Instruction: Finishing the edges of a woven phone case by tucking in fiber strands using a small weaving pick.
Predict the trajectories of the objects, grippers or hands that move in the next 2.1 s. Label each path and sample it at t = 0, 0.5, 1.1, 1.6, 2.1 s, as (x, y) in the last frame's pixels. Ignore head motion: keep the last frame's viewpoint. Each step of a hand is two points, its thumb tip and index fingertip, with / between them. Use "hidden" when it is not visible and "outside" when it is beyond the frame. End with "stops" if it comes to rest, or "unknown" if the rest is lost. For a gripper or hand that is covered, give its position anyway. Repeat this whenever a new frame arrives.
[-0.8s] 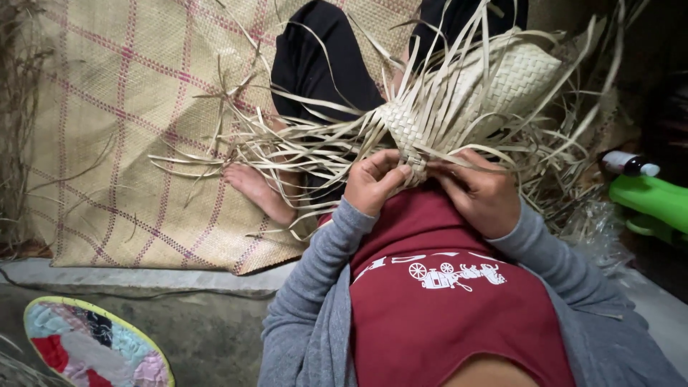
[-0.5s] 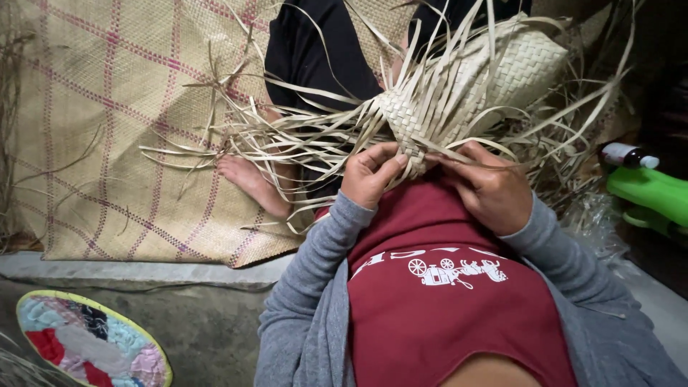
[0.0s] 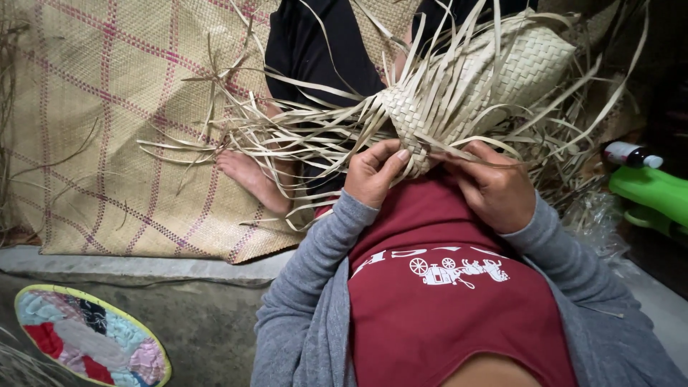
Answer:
left hand: (406, 154)/(410, 147) (405, 153)/(409, 146) (407, 150)/(409, 146) (410, 157)/(411, 148) (396, 143)/(403, 155)
right hand: (452, 169)/(436, 159) (451, 167)/(436, 161) (442, 157)/(430, 156) (433, 159)/(437, 160) (429, 166)/(434, 162)

